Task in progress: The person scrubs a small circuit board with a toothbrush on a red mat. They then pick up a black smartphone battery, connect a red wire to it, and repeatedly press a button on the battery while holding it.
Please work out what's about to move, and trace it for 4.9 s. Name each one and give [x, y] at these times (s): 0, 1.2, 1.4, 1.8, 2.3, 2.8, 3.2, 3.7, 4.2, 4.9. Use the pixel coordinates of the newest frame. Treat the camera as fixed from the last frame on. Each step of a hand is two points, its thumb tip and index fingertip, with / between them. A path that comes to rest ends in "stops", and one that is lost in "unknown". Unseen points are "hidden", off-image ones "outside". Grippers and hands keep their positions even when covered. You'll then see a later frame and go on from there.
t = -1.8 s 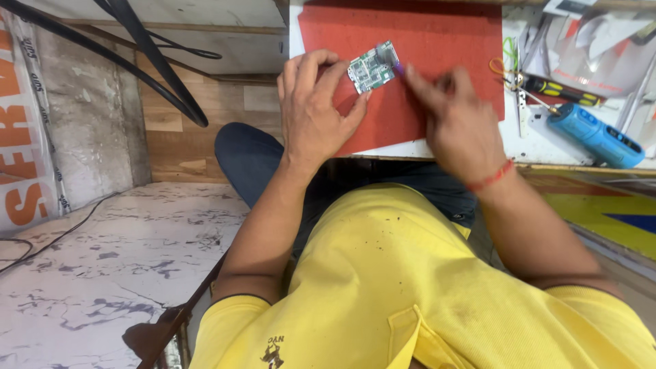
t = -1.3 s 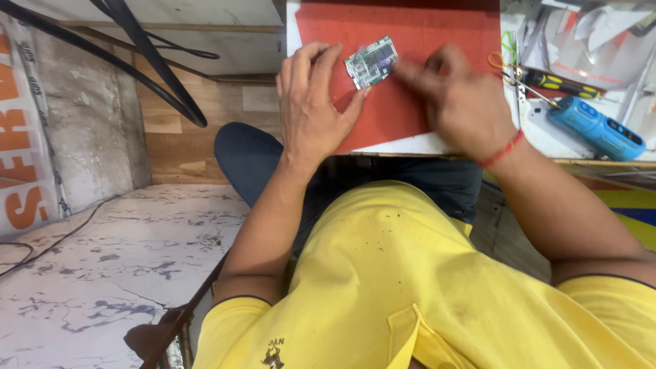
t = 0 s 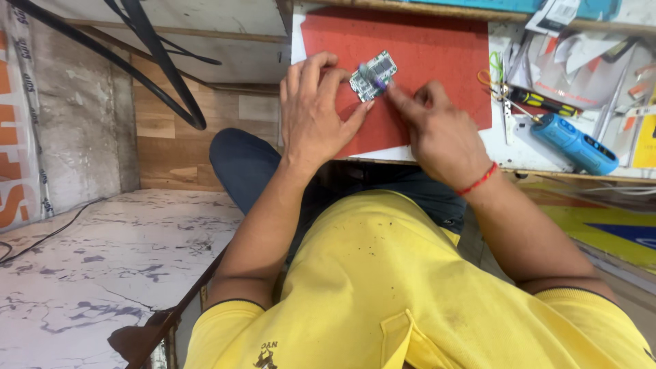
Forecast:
purple toothbrush: [380, 85] [380, 71] [378, 71] [375, 66] [350, 74] [383, 61] [366, 91] [374, 75] [359, 77] [373, 90]
small green circuit board: [373, 77] [363, 71] [362, 71] [357, 72] [359, 69] [362, 71] [364, 73] [361, 70] [362, 71] [359, 75]
left hand: [366, 106]/[346, 78] [364, 103]/[335, 63] [360, 103]/[335, 68] [355, 103]/[332, 73] [355, 104]/[331, 70] [356, 100]/[333, 72] [356, 102]/[330, 73] [356, 101]/[335, 73] [358, 106]/[330, 69] [354, 104]/[332, 77]
right hand: [415, 116]/[392, 84] [409, 110]/[387, 78] [418, 109]/[389, 73] [411, 104]/[384, 74] [392, 110]/[360, 74] [415, 99]/[389, 66] [407, 115]/[375, 88] [411, 113]/[383, 79] [389, 108]/[363, 78] [409, 122]/[384, 92]

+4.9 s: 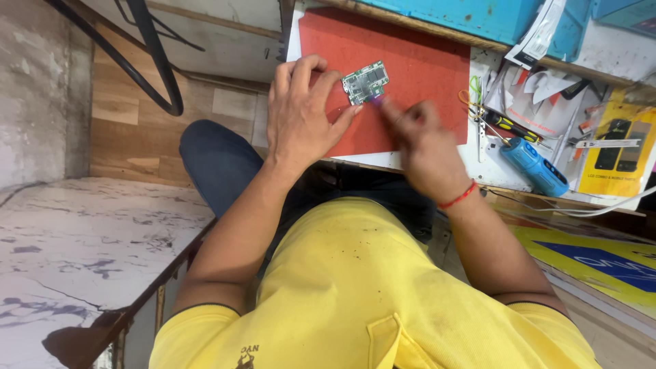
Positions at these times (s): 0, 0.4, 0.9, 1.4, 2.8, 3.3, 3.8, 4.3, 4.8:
purple toothbrush: [375, 99] [369, 99] [363, 113] [527, 200] [414, 219] [379, 92] [375, 95] [380, 94] [381, 90]
small green circuit board: [365, 83] [368, 82] [372, 89] [377, 74] [372, 84] [372, 84] [374, 82] [373, 83] [384, 78]
left hand: [356, 110]/[339, 80] [356, 112]/[340, 80] [358, 114]/[346, 81] [355, 113]/[346, 85] [360, 110]/[347, 80] [359, 109]/[348, 77] [359, 108]/[349, 77] [360, 108]/[349, 76] [363, 106]/[356, 74]
right hand: [404, 135]/[386, 103] [398, 131]/[383, 105] [397, 149]/[377, 112] [513, 217]/[519, 206] [421, 223]/[422, 209] [410, 121]/[388, 85] [408, 127]/[388, 91] [410, 125]/[390, 89] [403, 127]/[390, 91]

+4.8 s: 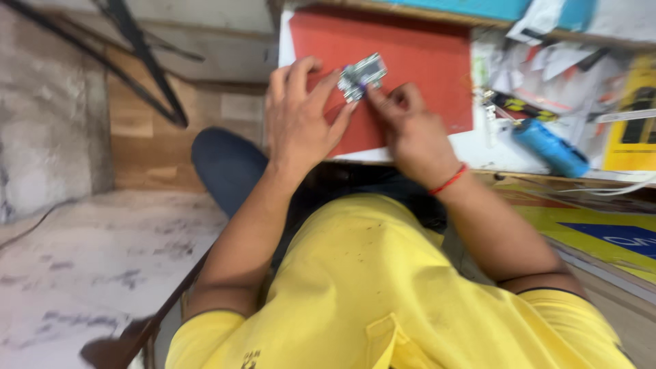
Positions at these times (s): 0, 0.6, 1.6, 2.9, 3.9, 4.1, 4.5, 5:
purple toothbrush: [362, 88] outside [373, 84] [356, 93] [354, 97] [348, 105] [382, 72] [367, 62]
small green circuit board: [362, 77] [347, 95] [357, 89] [357, 87] [358, 85] [357, 88] [359, 87] [357, 80]
left hand: [346, 109]/[332, 78] [338, 122]/[323, 95] [352, 117]/[337, 86] [347, 117]/[333, 88] [347, 116]/[326, 78] [346, 115]/[327, 77] [350, 113]/[329, 83] [350, 116]/[334, 86]
right hand: [392, 122]/[371, 88] outside [403, 113]/[378, 80] [400, 122]/[372, 87] [382, 124]/[352, 92] [389, 129]/[354, 98] [402, 110]/[379, 79] [396, 112]/[374, 74]

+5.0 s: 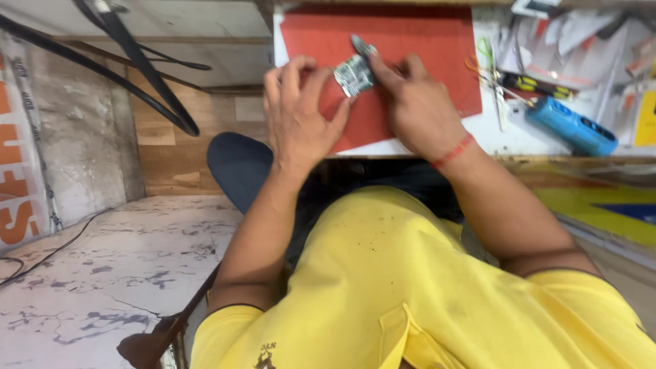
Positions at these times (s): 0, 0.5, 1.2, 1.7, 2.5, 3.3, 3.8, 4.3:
purple toothbrush: [366, 53] [382, 65] [366, 87] [367, 87] [369, 86] [361, 95] [369, 75] [359, 69]
right hand: [398, 103]/[373, 65] [401, 111]/[379, 78] [396, 115]/[374, 86] [404, 114]/[377, 84] [399, 114]/[378, 83] [401, 112]/[371, 84] [403, 104]/[376, 76] [394, 103]/[363, 78]

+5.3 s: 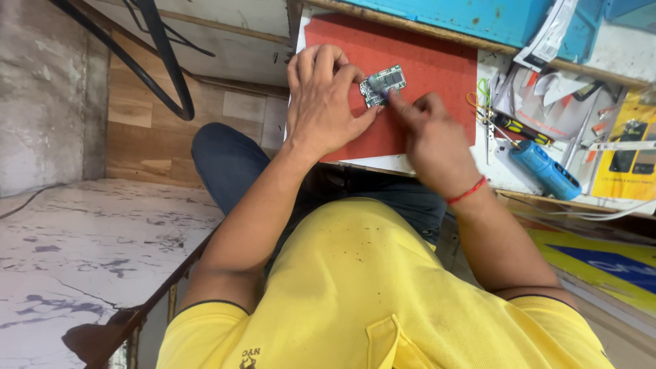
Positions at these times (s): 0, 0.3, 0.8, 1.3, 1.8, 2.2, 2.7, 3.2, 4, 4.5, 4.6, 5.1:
purple toothbrush: [386, 93] [404, 64] [399, 70] [385, 91] [373, 103] [391, 84] [378, 96] [390, 90] [406, 67] [399, 85] [391, 97] [400, 96]
left hand: [375, 109]/[356, 83] [375, 112]/[355, 90] [376, 111]/[357, 83] [377, 111]/[359, 81] [376, 112]/[358, 77] [377, 113]/[360, 83] [372, 118]/[358, 64] [373, 110]/[362, 80] stops
right hand: [420, 118]/[398, 84] [423, 113]/[403, 80] [421, 118]/[398, 87] [418, 118]/[396, 87] [410, 125]/[388, 96] [421, 128]/[396, 100] [407, 128]/[383, 96] [424, 123]/[404, 90] [429, 112]/[406, 85] [428, 127]/[406, 95] [423, 130]/[404, 94] [418, 121]/[406, 85]

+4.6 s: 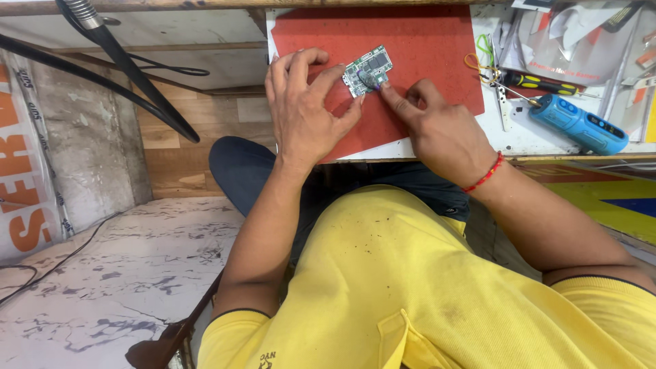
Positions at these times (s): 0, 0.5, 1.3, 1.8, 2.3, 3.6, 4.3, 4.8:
purple toothbrush: [376, 85] [385, 83] [391, 61] [384, 72] [373, 90] [367, 94] [367, 96] [360, 92]
right hand: [418, 114]/[389, 80] [410, 105]/[389, 70] [419, 107]/[394, 75] [415, 106]/[389, 77] [415, 108]/[381, 83] [409, 113]/[380, 91] [415, 116]/[380, 87] [406, 113]/[376, 84]

